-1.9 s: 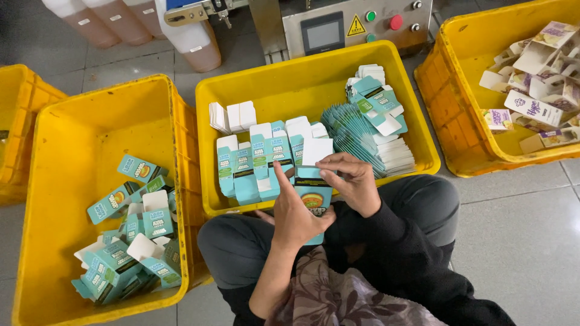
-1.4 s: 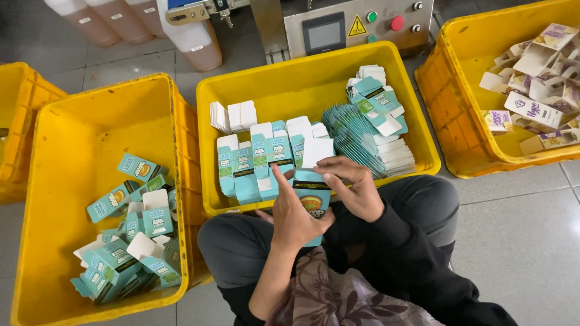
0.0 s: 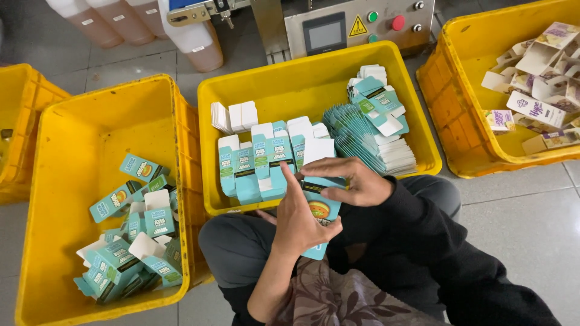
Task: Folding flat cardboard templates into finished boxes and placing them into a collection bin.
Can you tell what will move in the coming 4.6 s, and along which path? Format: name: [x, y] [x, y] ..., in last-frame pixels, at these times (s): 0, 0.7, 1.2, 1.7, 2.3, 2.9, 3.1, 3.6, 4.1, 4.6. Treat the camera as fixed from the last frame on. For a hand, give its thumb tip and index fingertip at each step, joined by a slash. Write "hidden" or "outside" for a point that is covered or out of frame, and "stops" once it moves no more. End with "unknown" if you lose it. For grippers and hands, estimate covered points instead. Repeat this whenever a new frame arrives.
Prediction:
teal cardboard box: [319, 210] [316, 202] [289, 186] [248, 177] [251, 176] [251, 175] [251, 176] [251, 176] [252, 176] [251, 185]
white square insert card: [319, 149] [319, 149] [319, 149] [321, 151] [321, 146] [318, 161] [312, 148] [316, 143] [319, 131] [296, 153]
left hand: [336, 219]/[283, 164] [334, 211]/[279, 158] [295, 170]/[263, 151] [242, 170]/[263, 163] [247, 169]/[264, 164] [245, 169]/[264, 164] [246, 170]/[264, 164] [245, 171]/[264, 165] [238, 171]/[263, 165] [240, 173]/[267, 162]
right hand: [324, 191]/[303, 173] [319, 192]/[306, 166] [323, 159]/[319, 139] [324, 162]/[328, 137] [331, 142]/[335, 134] [326, 153]/[325, 147] [327, 146]/[329, 143] [329, 143]/[329, 136] [333, 134]/[334, 128] [313, 154]/[315, 161]

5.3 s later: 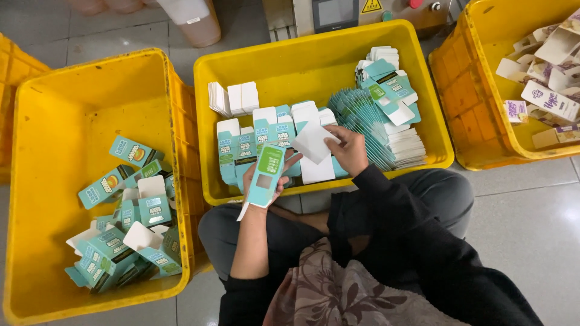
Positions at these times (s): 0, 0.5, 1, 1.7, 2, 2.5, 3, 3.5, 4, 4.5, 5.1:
teal cardboard box: [266, 177] [277, 175] [271, 170] [273, 164] [272, 161] [272, 165] [273, 165] [256, 168] [119, 242] [88, 277] [88, 277]
white square insert card: [314, 142] [301, 149] [316, 136] [277, 162] hidden hidden hidden hidden hidden hidden hidden
left hand: [258, 155]/[283, 154] [265, 156]/[287, 158] [261, 155]/[288, 152] [260, 155]/[274, 157] [261, 157]/[274, 159] [258, 151]/[273, 158] [259, 154]/[273, 158] [233, 153]/[254, 154] [76, 259]/[68, 273] [183, 203]/[150, 199] [249, 180]/[230, 172]
right hand: [326, 140]/[324, 129] [305, 157]/[300, 141] [318, 147]/[315, 128] [282, 164]/[271, 167] [276, 171]/[269, 171] [285, 182]/[267, 166] [280, 180]/[277, 168] [297, 177]/[274, 165] [368, 124]/[366, 116] [389, 116]/[396, 113] [369, 118]/[369, 123]

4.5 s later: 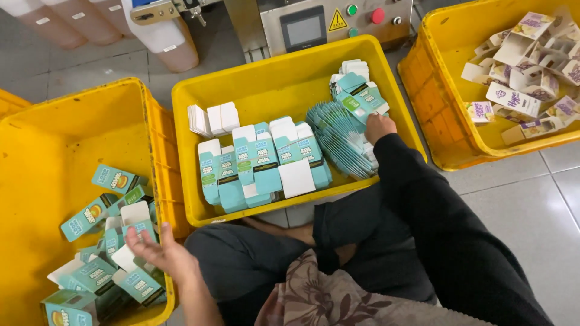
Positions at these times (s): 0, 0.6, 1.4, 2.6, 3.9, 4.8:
teal cardboard box: hidden hidden hidden [284, 181] [310, 231] [304, 218]
left hand: [165, 229]/[130, 229] [232, 200]/[212, 194] [232, 200]/[216, 195] [302, 179]/[281, 171] [299, 210]/[294, 196] [330, 220]/[279, 181]
right hand: [368, 127]/[374, 124] [349, 130]/[350, 134] [348, 132]/[350, 136] [295, 213]/[303, 171] [315, 206]/[318, 194] [309, 186]/[304, 183]

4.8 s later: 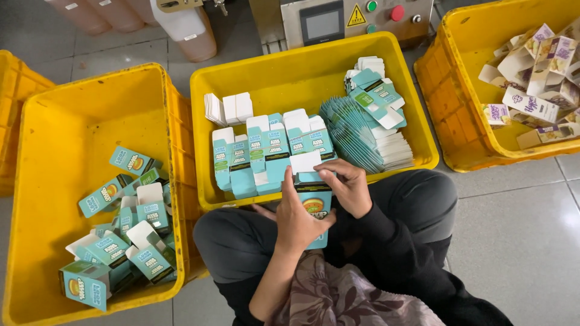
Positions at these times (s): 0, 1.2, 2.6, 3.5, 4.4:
teal cardboard box: [313, 204] [307, 207] [234, 173] [238, 175] [263, 177]
white square insert card: [306, 166] [306, 166] [306, 166] [308, 149] [290, 158]
left hand: [338, 208]/[290, 168] [330, 209]/[273, 164] [212, 158]/[241, 155] [216, 159]/[241, 157] [247, 161]/[275, 157]
right hand: [320, 173]/[315, 170] [310, 193]/[312, 179] [317, 164]/[316, 150] [326, 137]/[327, 140] [302, 168]/[290, 150]

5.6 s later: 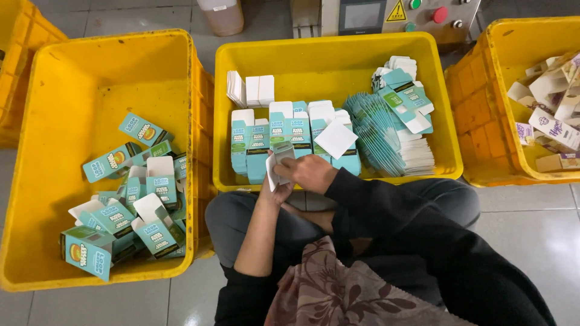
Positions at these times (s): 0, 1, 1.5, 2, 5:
teal cardboard box: [281, 163] [252, 162] [122, 197] [133, 152] [133, 152]
left hand: [259, 151]/[285, 154] [227, 151]/[251, 148] [99, 245]/[100, 259] [252, 156]/[219, 150] [291, 146]/[302, 146]
right hand: [288, 170]/[281, 168] [298, 180]/[285, 174] [394, 145]/[390, 140] [390, 121]/[391, 119] outside

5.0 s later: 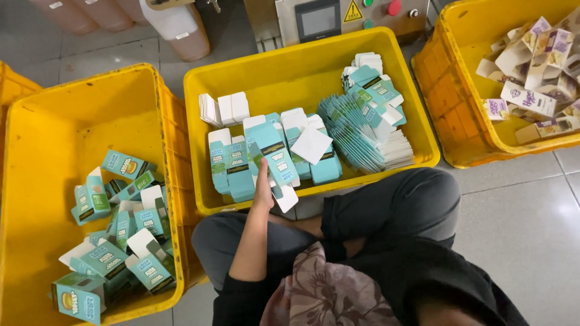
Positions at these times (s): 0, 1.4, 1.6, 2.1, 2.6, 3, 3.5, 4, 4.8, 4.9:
teal cardboard box: [275, 164] [307, 197] [303, 200] [301, 195] [303, 199] [303, 197] [301, 199] [259, 171] [256, 168] [255, 167]
left hand: [263, 161]/[276, 159] [315, 192]/[291, 161] [325, 203]/[291, 163] [323, 199]/[276, 161] [324, 203]/[275, 161] [323, 200]/[268, 161] [315, 208]/[275, 160] [244, 152]/[241, 157] [239, 154]/[256, 157] [238, 155]/[255, 158]
right hand: [563, 318]/outside [308, 173]/[321, 179] [302, 180]/[311, 177] [303, 178]/[304, 168] [308, 162]/[303, 160] [310, 167]/[300, 164] [302, 184]/[290, 171] [313, 149]/[317, 130] [305, 153]/[307, 143] [305, 159]/[308, 140]

